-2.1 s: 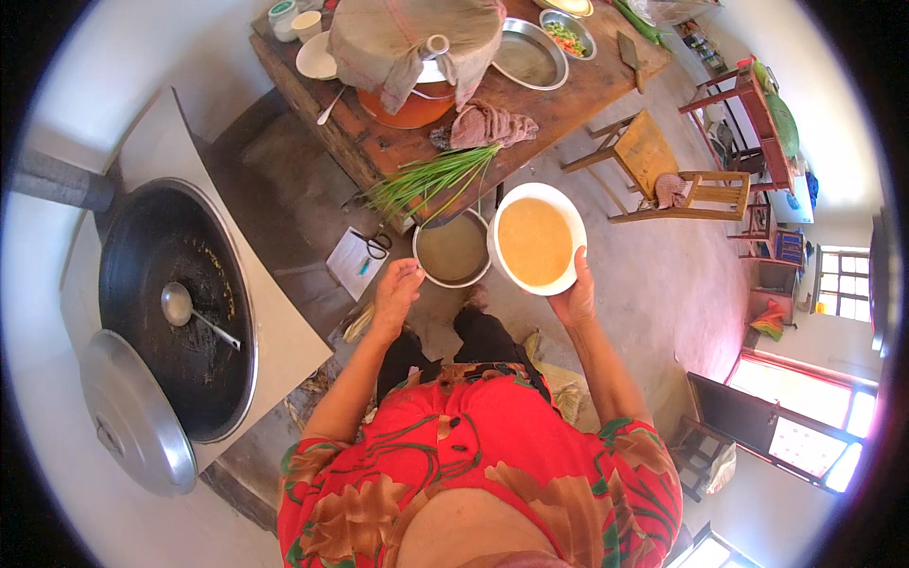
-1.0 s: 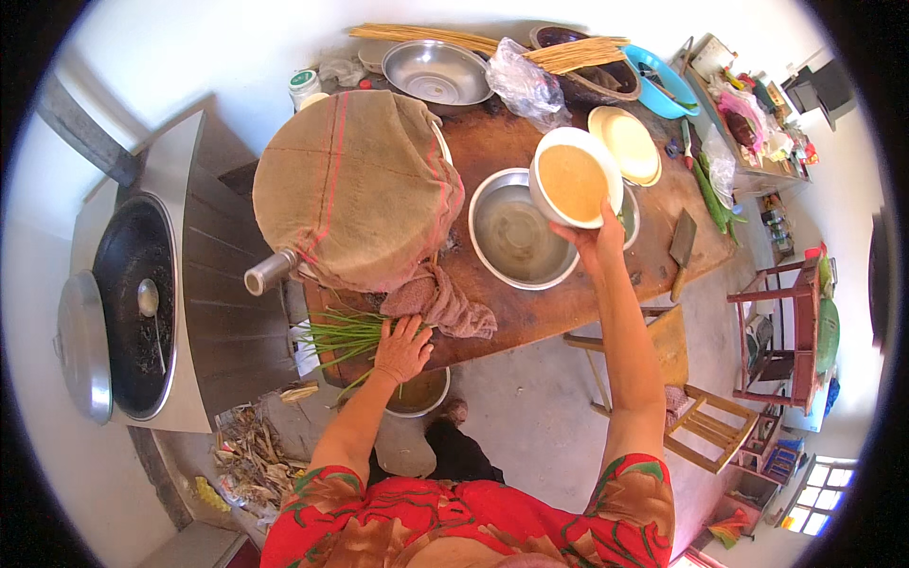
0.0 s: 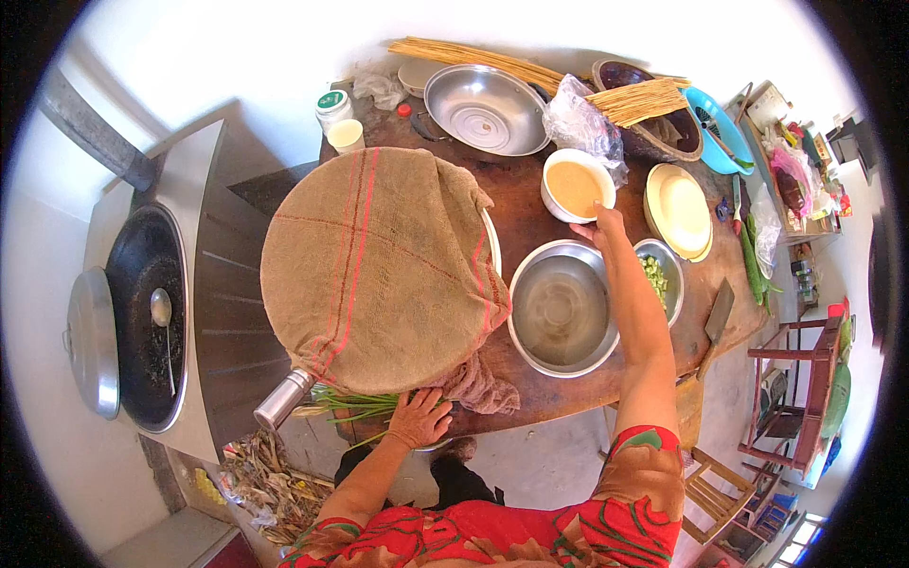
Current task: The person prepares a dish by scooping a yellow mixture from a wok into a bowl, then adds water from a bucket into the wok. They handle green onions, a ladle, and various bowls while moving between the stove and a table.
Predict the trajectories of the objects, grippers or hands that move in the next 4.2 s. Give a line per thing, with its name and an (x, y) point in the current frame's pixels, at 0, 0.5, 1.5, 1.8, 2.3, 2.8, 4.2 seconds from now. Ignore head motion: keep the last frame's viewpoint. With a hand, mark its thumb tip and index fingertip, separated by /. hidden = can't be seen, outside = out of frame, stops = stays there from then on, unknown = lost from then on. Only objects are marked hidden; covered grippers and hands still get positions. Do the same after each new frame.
white bowl of yellow mixture: (578, 186) (575, 189) (568, 203) stops
steel basin: (562, 308) (562, 308) (566, 306) (571, 334) (554, 431) (402, 475) (132, 300)
left hand: (448, 420)/(446, 406) (448, 420)/(445, 406) (449, 414)/(450, 398) (448, 411)/(448, 396) (450, 417)/(445, 398) (276, 446)/(261, 437) (235, 425)/(222, 413)
right hand: (592, 199)/(589, 202) (594, 201)/(604, 200) (566, 354)/(567, 344) (572, 383)/(574, 371) (570, 474)/(574, 451) (468, 505)/(469, 473) (149, 284)/(132, 249)

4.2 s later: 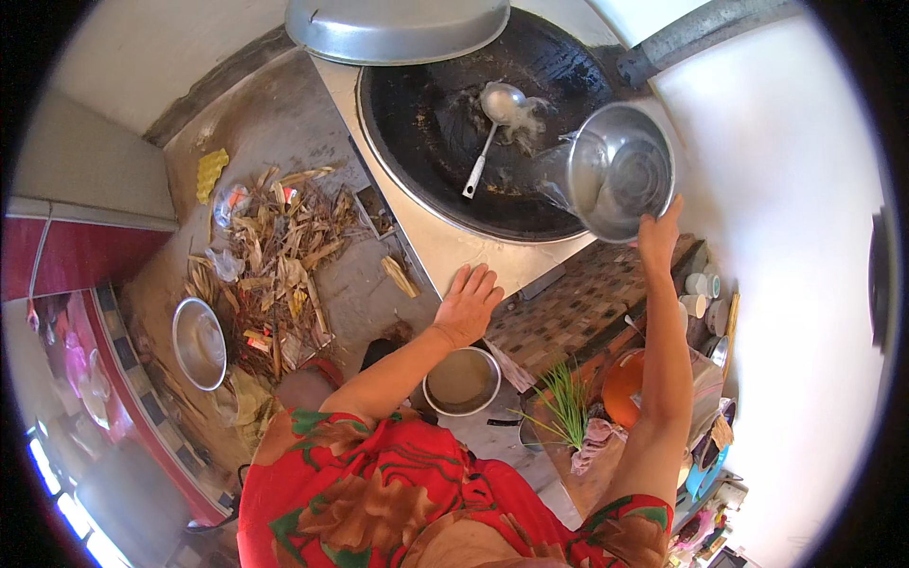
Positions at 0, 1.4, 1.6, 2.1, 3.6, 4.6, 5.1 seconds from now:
steel basin: (621, 173) (602, 500) (610, 485) (626, 475) stops
pinkish-brown rag: (595, 442) (595, 442) (595, 442) (595, 442) (592, 341) (444, 210) (389, 120)
left hand: (489, 308)/(497, 290) (467, 279)/(478, 261) (466, 277)/(476, 257) (461, 278)/(473, 258) (484, 317)/(491, 289) (423, 219)/(426, 204) (368, 124)/(367, 109)
right hand: (650, 216)/(677, 189) (558, 505)/(559, 498) (579, 486)/(579, 480) (598, 466)/(592, 457) (576, 351)/(589, 332) (496, 275)/(519, 252) (498, 277)/(517, 253)

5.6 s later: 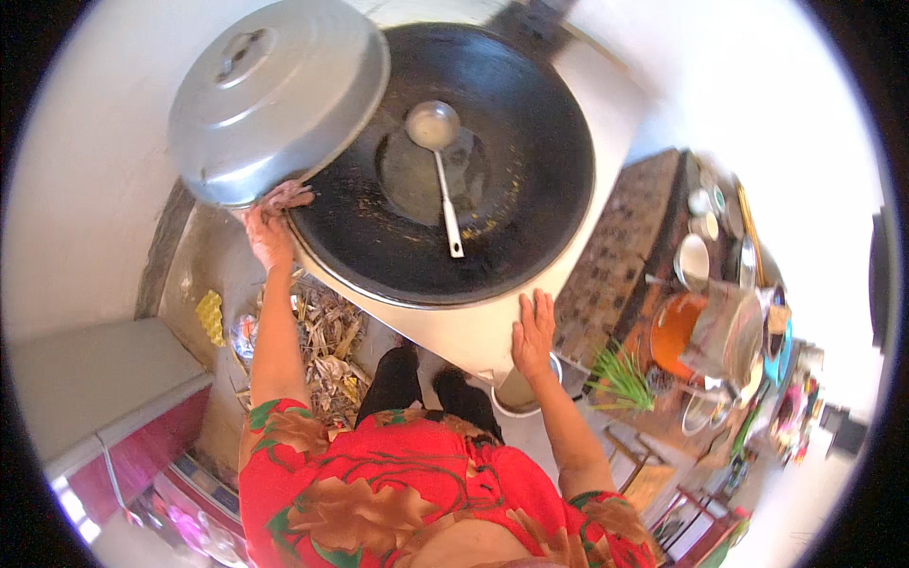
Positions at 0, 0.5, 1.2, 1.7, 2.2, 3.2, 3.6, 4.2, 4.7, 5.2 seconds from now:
pinkish-brown rag: (286, 197) (414, 276) (550, 282) (544, 298) (531, 305) (524, 306) stops
tan cloth with red stripes: (729, 338) (729, 338) (729, 338) (728, 332) (768, 351) (723, 455) (687, 415) stops
left hand: (273, 217)/(264, 205) (406, 310)/(407, 292) (535, 327)/(545, 324) (533, 324)/(540, 324) (529, 323)/(537, 323) stops
right hand: (518, 322)/(525, 297) (505, 319)/(514, 291) (705, 390)/(730, 376) (710, 360)/(711, 359) (809, 392)/(811, 380) (770, 484)/(772, 475) (752, 401)/(753, 398) (726, 381)/(719, 366) (725, 403)/(729, 382) (721, 395)/(715, 377)

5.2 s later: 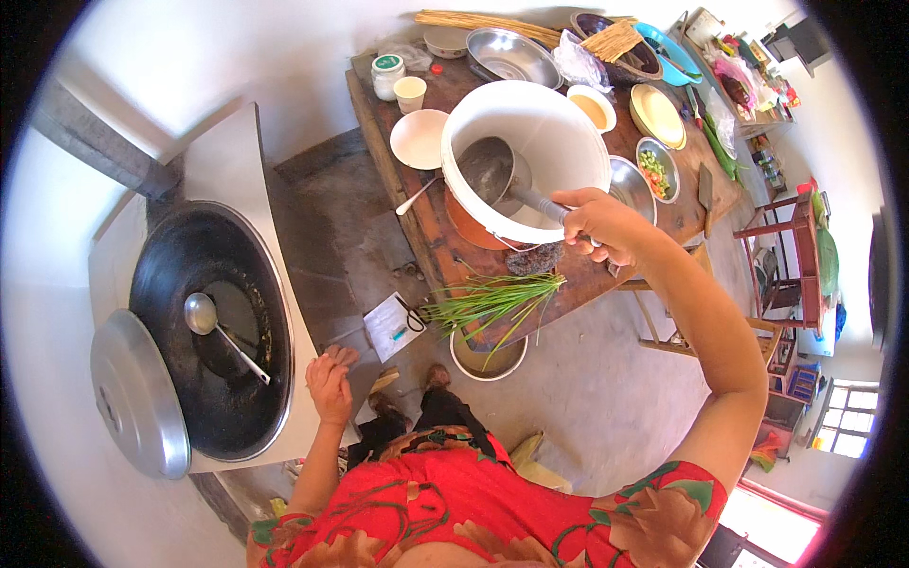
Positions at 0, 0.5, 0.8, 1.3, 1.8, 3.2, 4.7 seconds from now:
pinkish-brown rag: (339, 356) hidden hidden hidden hidden (315, 391) (307, 411)
long-handled metal water dipper: (496, 176) (521, 167) (503, 133) (224, 289) (165, 248) (685, 303) (626, 218)
orange bucket with white rim and interior: (521, 165) (521, 165) (521, 165) (521, 165) (521, 165) (521, 165) (503, 198)
left hand: (342, 378)/(345, 371) (349, 371)/(351, 362) (358, 369)/(357, 364) (362, 365)/(361, 361) (366, 363)/(366, 361) (341, 384)/(322, 366) (458, 271)/(460, 238)
right hand: (570, 231)/(553, 212) (658, 245)/(631, 208) (711, 310)/(692, 221) (364, 380)/(322, 324) (294, 335)/(244, 301) (584, 395)/(594, 393) (616, 319)/(611, 305)

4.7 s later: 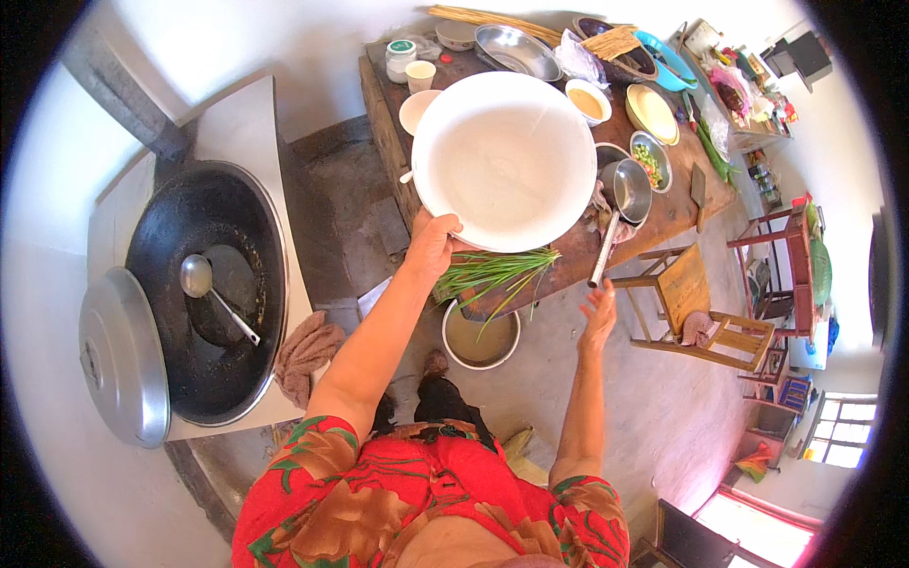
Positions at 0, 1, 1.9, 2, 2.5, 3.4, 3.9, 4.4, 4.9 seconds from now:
orange bucket with white rim and interior: (503, 162) (356, 195) (216, 239) (215, 269) (254, 276) (364, 224) (512, 159) (726, 224) (747, 397)
left hand: (459, 223)/(461, 197) (325, 318)/(340, 279) (229, 341)/(248, 302) (222, 344)/(239, 304) (234, 347)/(263, 306) (331, 334)/(304, 289) (372, 360)/(338, 318) (342, 357)/(332, 336) (341, 357)/(334, 333)
right hand: (610, 291)/(605, 281) (507, 220)/(526, 183) (266, 192)/(275, 140) (226, 209)/(237, 150) (301, 214)/(327, 152) (427, 321)/(445, 276) (543, 313)/(551, 273) (676, 351)/(686, 315) (692, 461)/(700, 441)

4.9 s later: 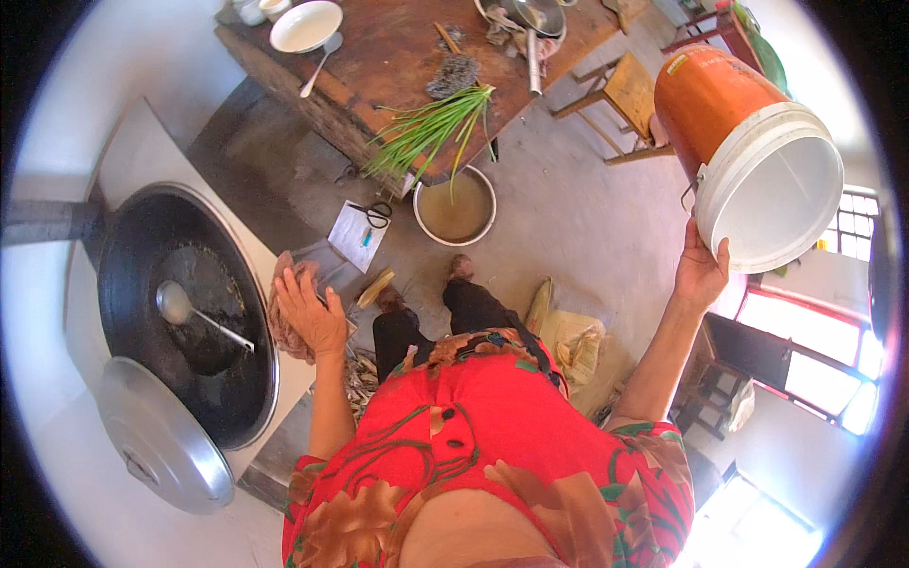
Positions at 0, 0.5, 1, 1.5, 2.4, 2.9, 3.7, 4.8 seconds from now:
orange bucket with white rim and interior: (748, 159) (752, 228) (749, 255) (750, 286) (752, 230) (760, 237) (770, 229) (779, 232)
left hand: (326, 290)/(306, 271) (306, 287)/(283, 270) (453, 264)/(448, 257) (585, 176)/(579, 169) (753, 218)/(743, 207) (759, 219)/(755, 212) (768, 214)/(766, 210) (780, 223)/(778, 218)
right hand: (724, 238)/(722, 218) (730, 269)/(729, 259) (730, 279)/(727, 275) (736, 309)/(732, 309) (746, 255)/(741, 254) (755, 258)/(751, 259) (769, 262)/(761, 260) (781, 253)/(774, 253)

